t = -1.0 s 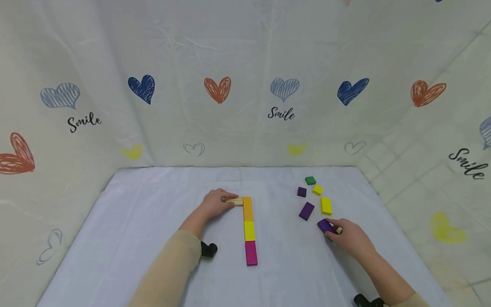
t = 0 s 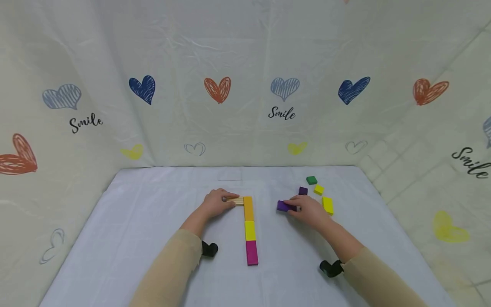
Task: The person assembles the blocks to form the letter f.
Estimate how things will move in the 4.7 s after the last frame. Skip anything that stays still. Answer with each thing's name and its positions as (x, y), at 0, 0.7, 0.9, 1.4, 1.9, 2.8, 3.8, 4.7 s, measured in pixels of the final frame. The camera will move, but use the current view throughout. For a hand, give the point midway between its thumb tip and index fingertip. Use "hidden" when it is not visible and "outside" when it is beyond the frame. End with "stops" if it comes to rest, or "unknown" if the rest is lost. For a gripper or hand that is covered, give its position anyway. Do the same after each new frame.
purple rectangular block: (286, 206) (263, 202) stops
purple rectangular block: (308, 209) (308, 209) (308, 209) (308, 209) (308, 209) (308, 209) (306, 210) (296, 198)
right hand: (293, 208) (269, 203) (267, 203) (266, 203) (269, 198) (312, 206) (311, 209) (302, 194)

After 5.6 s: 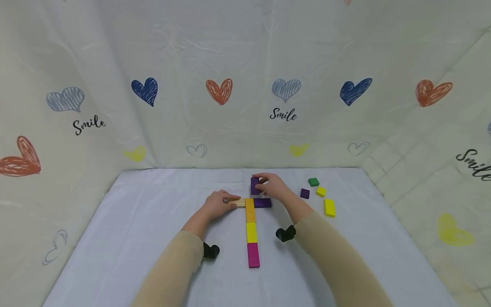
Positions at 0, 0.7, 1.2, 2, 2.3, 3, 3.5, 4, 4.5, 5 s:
right hand: (260, 182) (254, 185) (254, 187) (258, 184) (267, 186) (310, 197) (333, 203) (335, 205) (337, 206) (339, 201)

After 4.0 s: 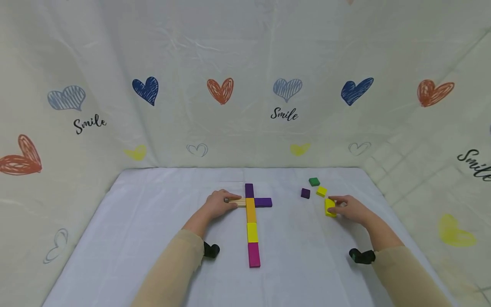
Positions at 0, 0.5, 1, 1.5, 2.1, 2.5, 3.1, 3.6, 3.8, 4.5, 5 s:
yellow rectangular block: (330, 207) (332, 207) (332, 208) (322, 200) (287, 181) (264, 175) (255, 174) stops
right hand: (335, 205) (338, 206) (339, 201) (331, 191) (296, 174) (275, 169) (264, 168) (261, 170) stops

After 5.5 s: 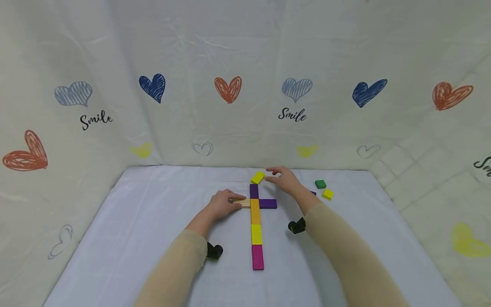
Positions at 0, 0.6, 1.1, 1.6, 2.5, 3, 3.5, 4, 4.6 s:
small purple square block: (313, 194) (313, 194) (313, 194) (310, 196) (311, 198) (310, 199) (305, 190) (286, 180) (274, 174)
right hand: (273, 175) (308, 186) (319, 191) (316, 194) (317, 198) (318, 200) (312, 191) (292, 181) (281, 174)

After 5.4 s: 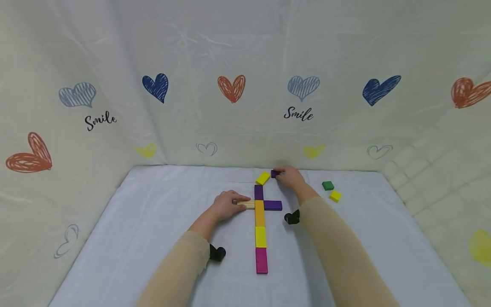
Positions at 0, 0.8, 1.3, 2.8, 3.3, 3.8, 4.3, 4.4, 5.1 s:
small yellow square block: (335, 196) (335, 196) hidden (336, 197) (340, 199) (339, 201) (330, 192) (327, 189) (296, 176)
right hand: (283, 174) (283, 172) (301, 176) (344, 198) (347, 199) (347, 202) (338, 194) (335, 191) (303, 177)

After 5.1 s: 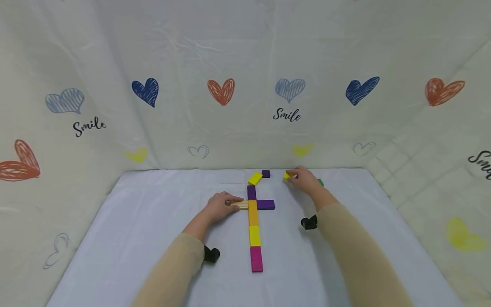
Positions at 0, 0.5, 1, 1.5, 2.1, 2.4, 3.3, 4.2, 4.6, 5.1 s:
small yellow square block: (287, 176) (277, 174) stops
small green square block: (321, 182) (321, 182) (321, 182) (321, 182) (321, 182) (321, 182) (321, 182) (317, 181) (315, 184) (297, 183)
right hand: (293, 176) (283, 175) (284, 175) (283, 175) (287, 173) (294, 174) (328, 180) (323, 183) (320, 184) (303, 183)

